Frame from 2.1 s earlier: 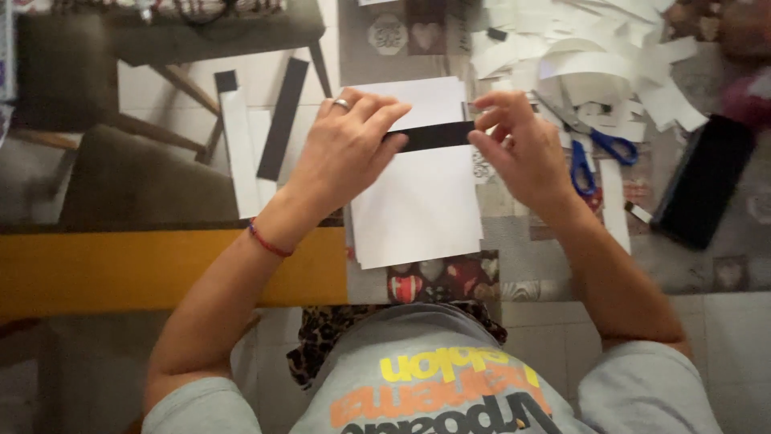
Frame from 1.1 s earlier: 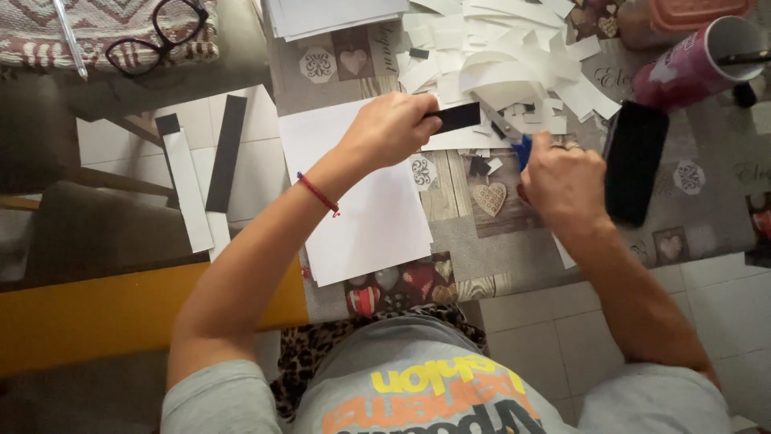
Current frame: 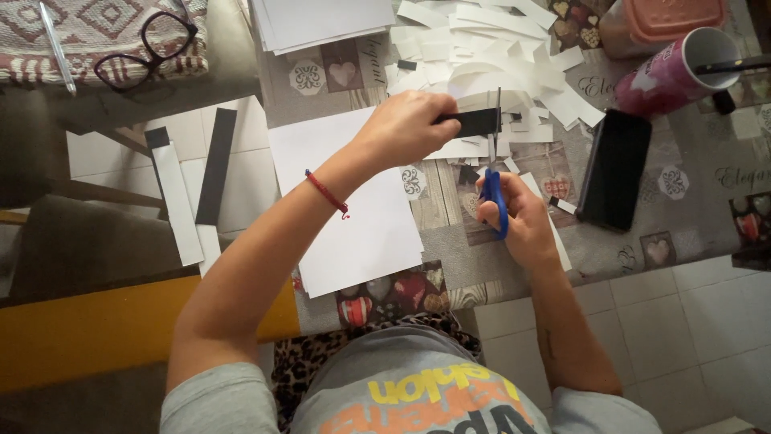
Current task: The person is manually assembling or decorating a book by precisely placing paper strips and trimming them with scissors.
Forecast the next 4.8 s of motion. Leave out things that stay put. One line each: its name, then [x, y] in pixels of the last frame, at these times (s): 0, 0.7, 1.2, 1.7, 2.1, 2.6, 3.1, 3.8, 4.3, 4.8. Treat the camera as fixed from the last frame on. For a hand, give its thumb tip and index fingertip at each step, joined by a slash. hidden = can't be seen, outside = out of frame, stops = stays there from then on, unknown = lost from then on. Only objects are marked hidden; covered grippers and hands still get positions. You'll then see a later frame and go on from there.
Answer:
black adhesive strip: [451, 124] [453, 121] [458, 119] [461, 118] [458, 119] [381, 132] [341, 206] [311, 170] [316, 157] [327, 148]
blue-handled scissors: [493, 166] [495, 166] [499, 167] [502, 166] [516, 157] [500, 128] [476, 134] stops
left hand: [459, 125]/[456, 124] [463, 121]/[456, 123] [468, 119]/[461, 124] [463, 115]/[459, 126] [467, 115]/[461, 124] [379, 123]/[392, 129] [356, 187]/[372, 198] [303, 172]/[316, 155] [310, 195]/[311, 147] [323, 194]/[325, 142]
right hand: [477, 204]/[478, 185] [476, 205]/[480, 189] [477, 202]/[482, 191] [481, 199]/[486, 193] [488, 188]/[498, 183] [514, 163]/[539, 126] [359, 179]/[353, 172] [317, 160]/[318, 153] [316, 166]/[317, 150] [328, 153]/[327, 149]

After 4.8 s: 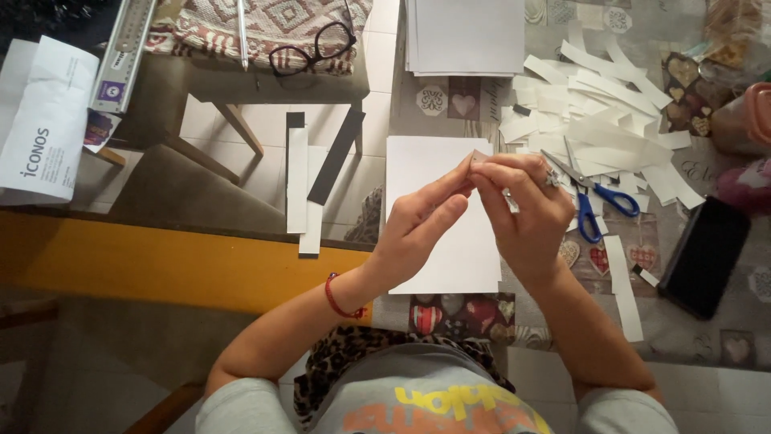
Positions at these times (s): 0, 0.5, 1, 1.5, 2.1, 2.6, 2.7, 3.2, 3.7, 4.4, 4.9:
left hand: [461, 201]/[472, 159] [468, 205]/[475, 159] [476, 215]/[478, 162] [479, 213]/[483, 159] [477, 209]/[483, 158] [478, 209]/[483, 158] [477, 209]/[483, 157] [481, 211]/[485, 158] [481, 210]/[486, 157] [476, 205]/[484, 156] [476, 205]/[487, 157]
right hand: [473, 169]/[475, 165] [473, 172]/[481, 163] [480, 169]/[483, 164] [489, 166]/[490, 161] [482, 171]/[489, 156] [486, 165]/[490, 158] [487, 166]/[490, 158] [486, 166]/[490, 159] [493, 165]/[492, 158] [486, 167]/[489, 154] [494, 164]/[493, 154]

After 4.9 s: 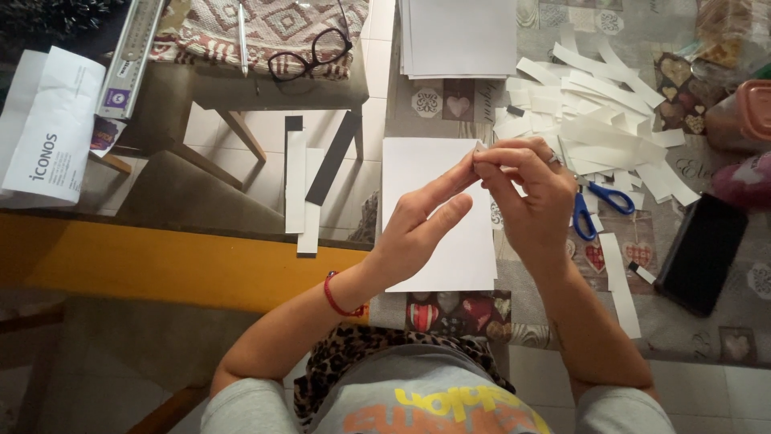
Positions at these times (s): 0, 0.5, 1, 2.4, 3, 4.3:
black adhesive strip: [477, 156] [483, 174] [474, 181] [446, 207] [448, 229] [445, 222]
white backing paper strip: hidden hidden [493, 179] [533, 186] stops
left hand: [465, 200]/[475, 153] [478, 204]/[487, 160] [460, 186]/[464, 176] [391, 196]/[404, 185] [391, 226]/[405, 221] [390, 220]/[392, 217]
right hand: [483, 160]/[482, 150] [486, 165]/[487, 168] [511, 172]/[507, 174] [497, 217]/[492, 210] [506, 232]/[499, 224] [498, 221]/[498, 218]

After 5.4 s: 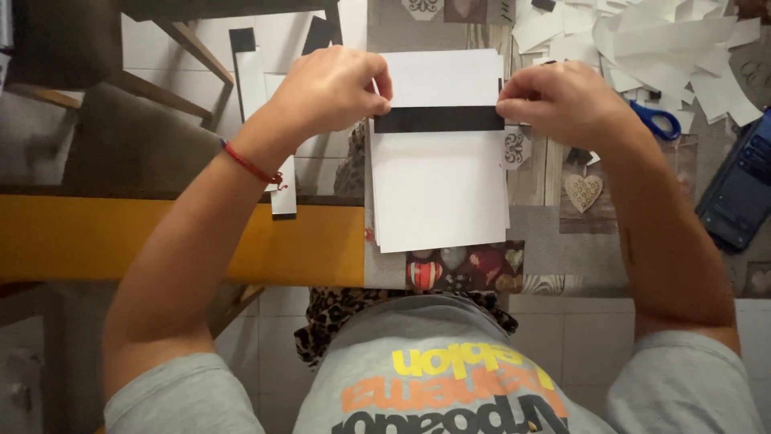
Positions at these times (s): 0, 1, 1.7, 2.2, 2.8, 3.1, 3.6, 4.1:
black adhesive strip: [438, 119] [446, 114] [448, 103] [445, 115] stops
left hand: [379, 103]/[381, 104] [388, 92]/[388, 97] [385, 83]/[387, 83] [383, 94]/[386, 92] [379, 95]/[386, 99] stops
right hand: [500, 106]/[504, 113] [516, 115]/[517, 121] [521, 100]/[518, 106] [507, 105]/[510, 114] stops

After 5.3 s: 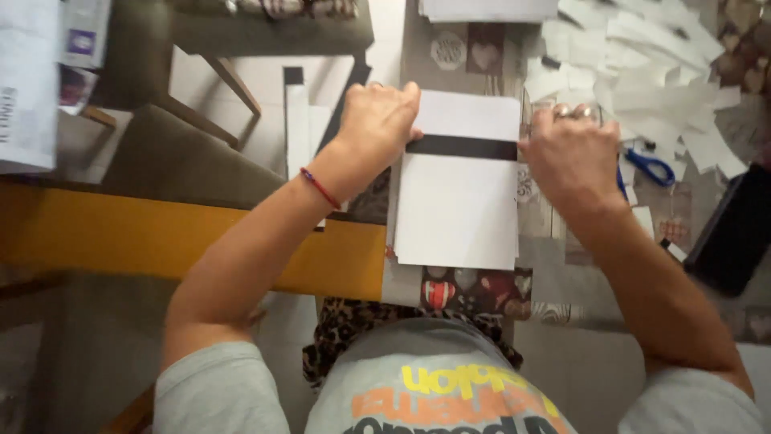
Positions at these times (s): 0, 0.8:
left hand: [419, 135]/[402, 108] [426, 189]/[423, 136]
right hand: [527, 139]/[552, 124] [461, 194]/[486, 132]

